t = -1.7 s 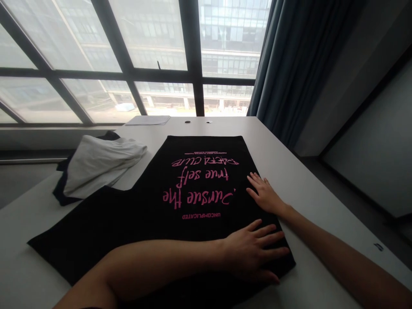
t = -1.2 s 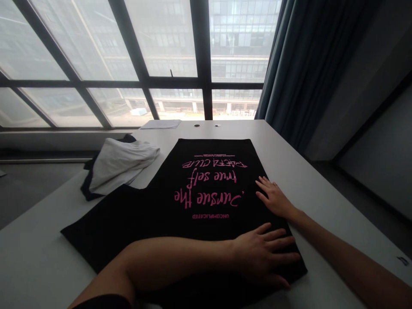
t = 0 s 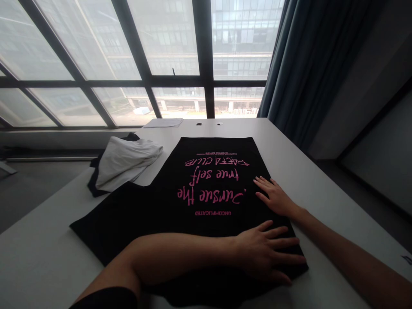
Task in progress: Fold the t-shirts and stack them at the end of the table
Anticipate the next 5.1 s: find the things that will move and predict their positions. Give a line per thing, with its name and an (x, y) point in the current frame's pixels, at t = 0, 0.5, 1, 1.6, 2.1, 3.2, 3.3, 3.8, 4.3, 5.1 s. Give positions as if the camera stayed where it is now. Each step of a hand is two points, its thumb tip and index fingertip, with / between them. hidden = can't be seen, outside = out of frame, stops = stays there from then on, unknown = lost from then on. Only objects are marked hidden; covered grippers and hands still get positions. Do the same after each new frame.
left hand: (291, 287)/(306, 260) (292, 286)/(305, 257) (292, 285)/(305, 257) (258, 201)/(257, 192) (261, 210)/(256, 190) (261, 210)/(257, 190) (261, 210)/(257, 190) (213, 189)/(214, 176) (126, 204)/(130, 195) (98, 201)/(91, 187)
right hand: (257, 193)/(252, 180) (261, 187)/(248, 188) (253, 200)/(246, 183) (260, 190)/(254, 174) (271, 178)/(259, 179) (258, 194)/(252, 182) (258, 194)/(251, 182) (242, 184)/(236, 176) (183, 200)/(175, 195) (169, 200)/(162, 196)

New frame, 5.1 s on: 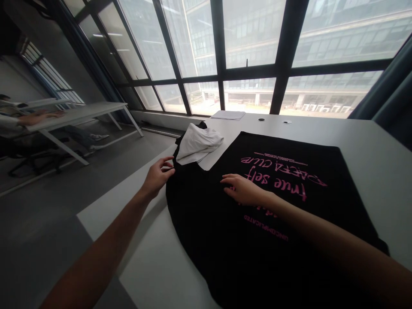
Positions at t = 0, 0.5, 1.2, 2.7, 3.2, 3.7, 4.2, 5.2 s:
black t-shirt with pink lettering: (264, 213) (266, 212) (266, 211) (267, 205) stops
left hand: (178, 170)/(175, 158) (229, 200)/(236, 190) (209, 178)/(215, 171) (220, 195)/(224, 177) (219, 188)/(221, 173) stops
right hand: (224, 189)/(218, 182) (224, 176)/(223, 165) (223, 185)/(219, 173) (224, 186)/(221, 175) stops

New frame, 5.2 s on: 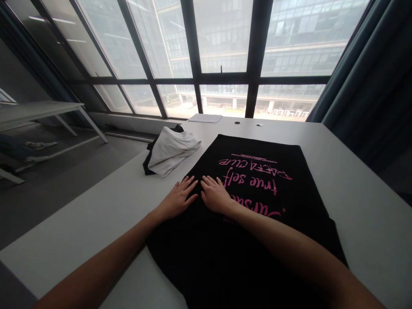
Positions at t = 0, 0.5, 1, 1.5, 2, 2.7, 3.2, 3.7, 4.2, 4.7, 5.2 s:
black t-shirt with pink lettering: (246, 206) (245, 205) (246, 208) (245, 206) (246, 207) (246, 207) (246, 212) (247, 210) (252, 186) stops
left hand: (197, 195)/(198, 181) (197, 196)/(199, 182) (208, 209)/(219, 190) (203, 191)/(206, 179) (204, 197)/(206, 178) (207, 214)/(218, 196) outside/(192, 277) (196, 256)/(203, 256) (228, 182)/(230, 182) (194, 178)/(188, 181) (193, 183)/(191, 181)
right hand: (201, 192)/(199, 182) (202, 191)/(198, 181) (256, 184)/(249, 173) (292, 218)/(292, 202) (287, 222)/(289, 203) (278, 234)/(272, 211) outside outside (283, 196)/(280, 200) (314, 209)/(321, 220) (313, 216)/(320, 223)

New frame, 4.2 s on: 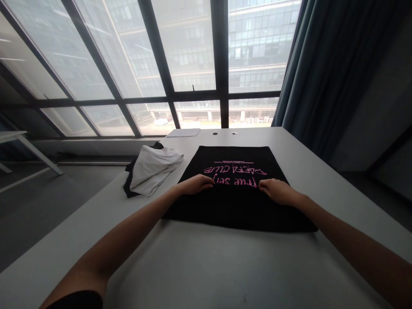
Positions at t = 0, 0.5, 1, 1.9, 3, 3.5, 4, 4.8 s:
black t-shirt with pink lettering: (236, 186) (235, 187) (235, 187) (234, 179) stops
left hand: (216, 187)/(217, 187) (183, 190)/(177, 195) (183, 195)/(180, 194) (187, 174)/(187, 175) (187, 176)/(187, 177) (215, 202)/(220, 189) (187, 178)/(186, 177) (189, 171)/(187, 170)
right hand: (262, 189)/(260, 192) (286, 194)/(293, 202) (286, 199)/(293, 204) (281, 177)/(280, 178) (280, 178)/(278, 178) (249, 203)/(246, 189) (278, 177)/(281, 181) (277, 175)/(278, 176)

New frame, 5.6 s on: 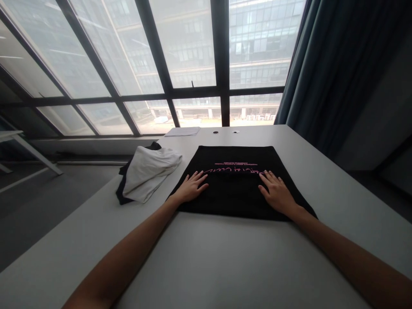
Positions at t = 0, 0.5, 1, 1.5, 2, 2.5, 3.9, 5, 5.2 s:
left hand: (207, 185)/(208, 175) (208, 187)/(209, 177) (207, 185)/(208, 175) (204, 183)/(205, 176) (172, 208)/(178, 195) (165, 209)/(175, 203) (191, 182)/(186, 185) (220, 205)/(222, 190) unknown
right hand: (260, 186)/(259, 176) (266, 186)/(268, 178) (269, 181)/(270, 171) (271, 182)/(272, 173) (284, 216)/(280, 202) (311, 216)/(297, 214) (280, 177)/(282, 180) (281, 195)/(280, 183) (286, 193)/(284, 181)

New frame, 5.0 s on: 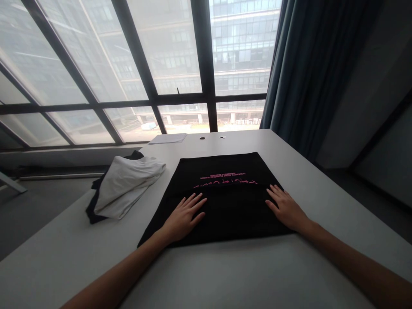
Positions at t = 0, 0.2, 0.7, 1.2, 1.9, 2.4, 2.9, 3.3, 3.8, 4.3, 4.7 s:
right hand: (265, 200)/(264, 188) (269, 197)/(268, 185) (294, 193)/(301, 201) (294, 207)/(301, 208) (290, 202)/(288, 197) (291, 206)/(288, 200) (291, 197)/(289, 187) (274, 199)/(271, 188) (278, 197)/(274, 184) (274, 202)/(271, 191) (275, 204)/(269, 193)

